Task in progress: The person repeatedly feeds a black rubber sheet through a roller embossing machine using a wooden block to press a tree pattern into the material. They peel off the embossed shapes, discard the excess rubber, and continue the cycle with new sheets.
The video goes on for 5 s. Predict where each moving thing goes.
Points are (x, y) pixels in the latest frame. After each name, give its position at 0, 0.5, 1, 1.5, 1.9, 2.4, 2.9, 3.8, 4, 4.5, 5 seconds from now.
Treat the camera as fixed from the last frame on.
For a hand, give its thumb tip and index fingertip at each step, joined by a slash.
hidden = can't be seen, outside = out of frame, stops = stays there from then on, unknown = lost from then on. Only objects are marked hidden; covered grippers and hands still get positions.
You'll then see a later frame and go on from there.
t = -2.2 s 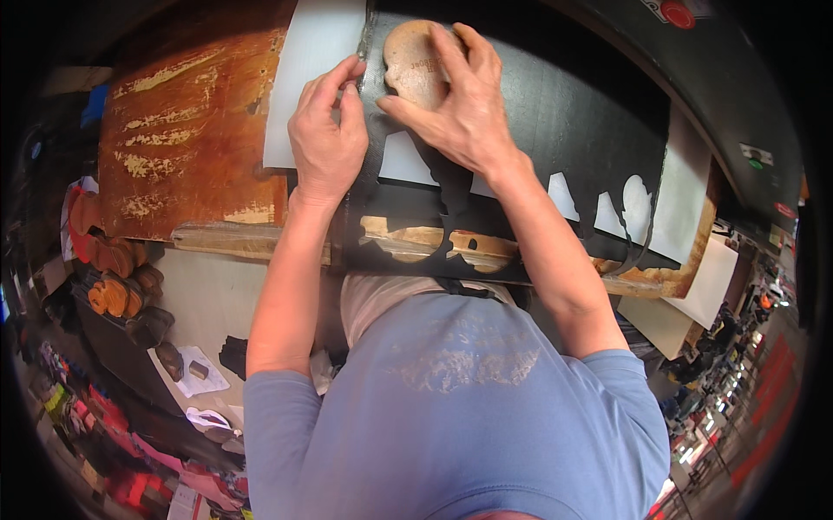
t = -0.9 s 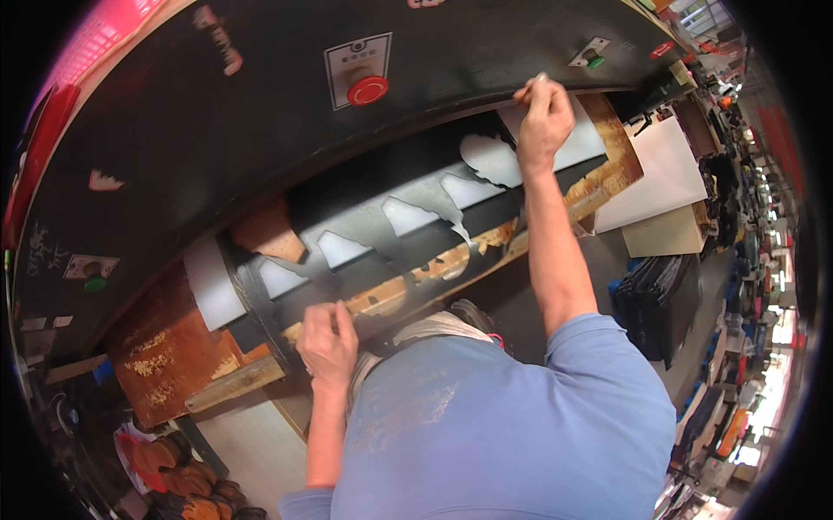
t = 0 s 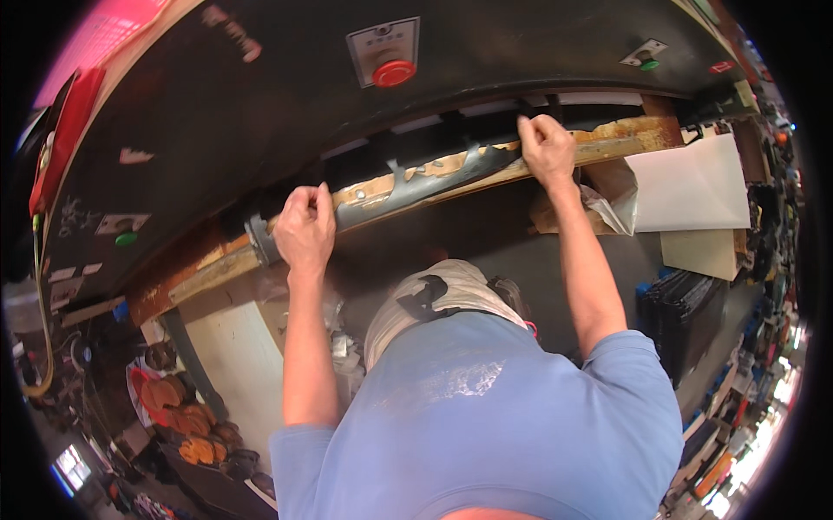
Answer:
wooden cutting die block: (283, 125) (283, 125) (283, 125) (284, 173) (353, 153) (342, 150) (340, 159) (340, 159) (340, 159) (325, 136) (405, 85)
black rubber sheet: (397, 175) (391, 174) (368, 196) (354, 181) (359, 192) (373, 171) (398, 192) (391, 213) (388, 198) (377, 144) (362, 129)
sliding wooden press table with white cutting board: (397, 185) (387, 182) (377, 226) (377, 226) (377, 226) (377, 226) (388, 212) (394, 216) (394, 202) (376, 198) (376, 198)
left hand: (321, 187)/(316, 198) (323, 183)/(318, 198) (308, 248)/(306, 244) (262, 217)/(246, 193) (262, 208)/(249, 188) (291, 234)/(290, 220) (357, 243)/(356, 240) (356, 227)/(349, 235) (359, 233)/(351, 243) (293, 162)/(287, 142) (299, 159)/(291, 137)
right hand: (529, 115)/(538, 131) (521, 116)/(532, 133) (384, 192)/(385, 163) (286, 205)/(273, 152) (353, 186)/(340, 148) (341, 184)/(337, 138) (650, 48)/(638, 48) (514, 156)/(520, 165) (528, 156)/(529, 166) (331, 171)/(322, 120) (403, 108)/(407, 62)

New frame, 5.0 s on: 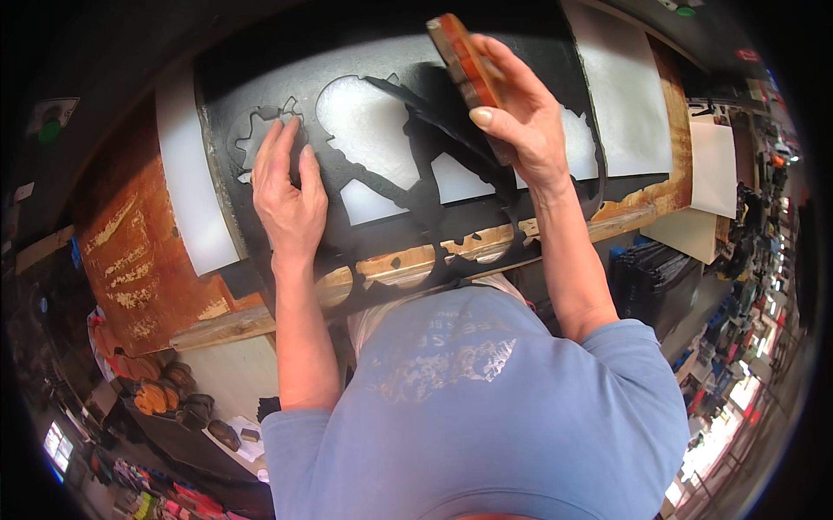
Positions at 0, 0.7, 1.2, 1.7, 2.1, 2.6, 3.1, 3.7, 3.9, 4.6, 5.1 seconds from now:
wooden cutting die block: (469, 75) (490, 93) (459, 89) (462, 97) (449, 96) (447, 131) hidden hidden hidden (407, 214) (487, 202)
black rubber sheet: (416, 143) (428, 137) (428, 137) (428, 137) (442, 166) (459, 202) (474, 223) (461, 210) (455, 206) (401, 266) (403, 236)
sliding wooden press table with white cutting board: (391, 188) (391, 188) (391, 188) (391, 188) (399, 184) (416, 184) (428, 184) (419, 173) (414, 169) (407, 248) (407, 248)
embossed black rubber cutout: (436, 114) (420, 171) (325, 146) (330, 136) (313, 249) stops
left hand: (306, 151)/(295, 121) (382, 144)/(369, 123) (320, 89)/(321, 84) (311, 87)/(308, 74) (430, 249)/(429, 241) (410, 229)/(405, 228) (401, 216)/(393, 214) (399, 209)/(386, 209) (403, 224)/(393, 226) (371, 262)/(370, 244) (381, 211)/(383, 186)
right hand: (470, 117)/(476, 44) (478, 131)/(499, 68) (456, 127)/(462, 70) (474, 143)/(498, 77) (467, 158)/(492, 114) (687, 133)/(677, 126) (657, 164)/(649, 161) (583, 166)/(579, 168) (582, 180)/(578, 180) (405, 253)/(417, 195) (477, 232)/(491, 159)

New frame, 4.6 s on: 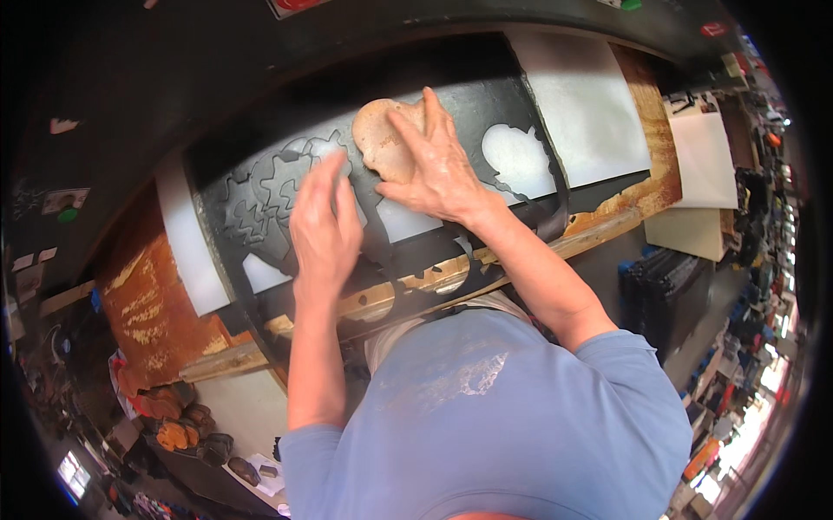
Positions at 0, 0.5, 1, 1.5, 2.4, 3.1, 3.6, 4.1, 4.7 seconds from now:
wooden cutting die block: (391, 138) (472, 96) (482, 75) (475, 75) (468, 71) hidden hidden hidden (473, 72)
black rubber sheet: (384, 182) (388, 159) (425, 149) (432, 147) (410, 159) (421, 204) (436, 210) (400, 220) (381, 168)
sliding wooden press table with white cutting board: (397, 221) (397, 221) (397, 221) (397, 221) (397, 196) (414, 201) (427, 206) (407, 211) (384, 202)
left hand: (348, 179)/(346, 154) (361, 134)/(362, 104) (386, 122)/(373, 93) (462, 134)/(450, 88) (440, 247)/(441, 243) (432, 228)/(421, 235) (441, 225)/(429, 231) (443, 224)/(430, 233) (459, 235)/(451, 243)
right hand: (391, 182)/(399, 110) (464, 114)/(469, 58) (480, 73)/(506, 49) (519, 66)/(516, 63) (528, 83)/(528, 75) (677, 104)/(665, 107) (590, 162)/(589, 172) (589, 157)/(586, 165) (446, 77)/(490, 44)

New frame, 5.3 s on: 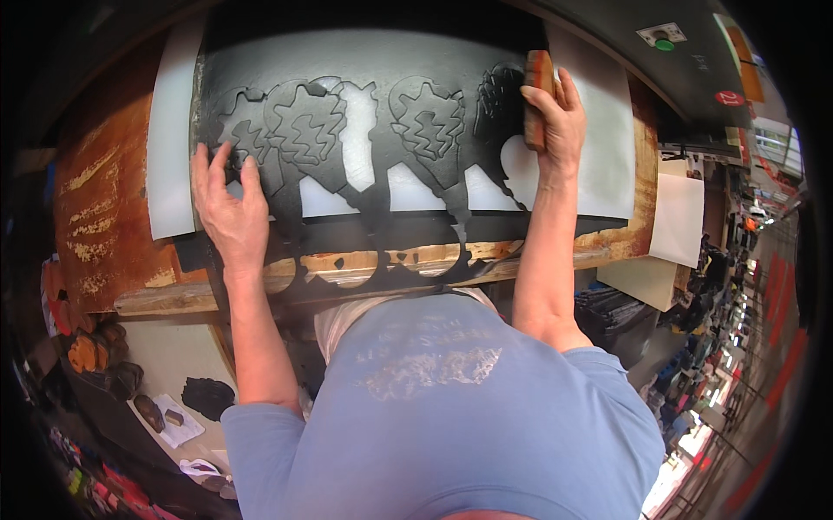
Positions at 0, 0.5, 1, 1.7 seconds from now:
wooden cutting die block: (538, 97) (569, 132) (551, 150) (551, 150)
embossed black rubber cutout: (245, 133) (245, 133) (234, 126) (343, 35)
left hand: (248, 160)/(225, 143) (202, 143)/(197, 136) (200, 152)/(222, 139) (241, 118)/(253, 116)
right hand: (527, 89)/(555, 71) (530, 123)/(565, 101) (248, 151)/(252, 113) (369, 39)/(355, 46)

